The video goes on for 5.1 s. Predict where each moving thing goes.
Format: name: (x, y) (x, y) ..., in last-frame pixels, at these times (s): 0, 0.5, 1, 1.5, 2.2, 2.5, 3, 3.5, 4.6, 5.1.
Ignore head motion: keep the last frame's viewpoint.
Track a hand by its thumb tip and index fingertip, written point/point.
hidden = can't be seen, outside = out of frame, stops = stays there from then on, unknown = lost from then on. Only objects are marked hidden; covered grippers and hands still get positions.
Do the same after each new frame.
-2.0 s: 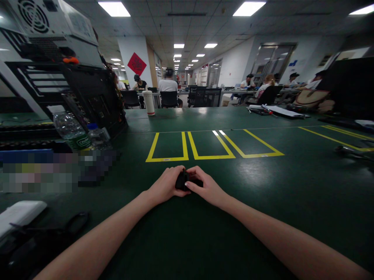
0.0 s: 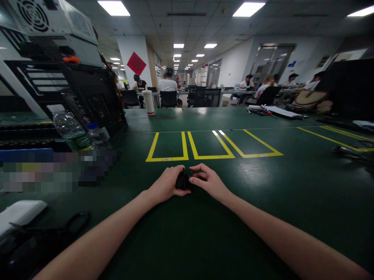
right hand: (191, 180)/(191, 171) (188, 181)/(183, 175) (188, 187)/(186, 176) (187, 181)/(185, 174) (187, 181)/(184, 173) (188, 179)/(184, 174) (188, 182)/(184, 175) (188, 183)/(185, 174) (187, 187)/(184, 177) (189, 181)/(185, 175)

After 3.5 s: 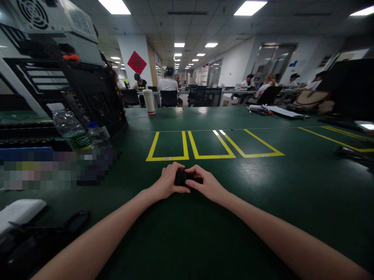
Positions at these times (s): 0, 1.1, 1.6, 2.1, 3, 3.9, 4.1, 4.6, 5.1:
right hand: (188, 183)/(185, 174) (187, 187)/(184, 177) (190, 181)/(185, 175) (188, 184)/(185, 173) (187, 192)/(184, 176) (187, 183)/(187, 178) (187, 183)/(186, 175) (189, 179)/(187, 175) (190, 179)/(188, 176)

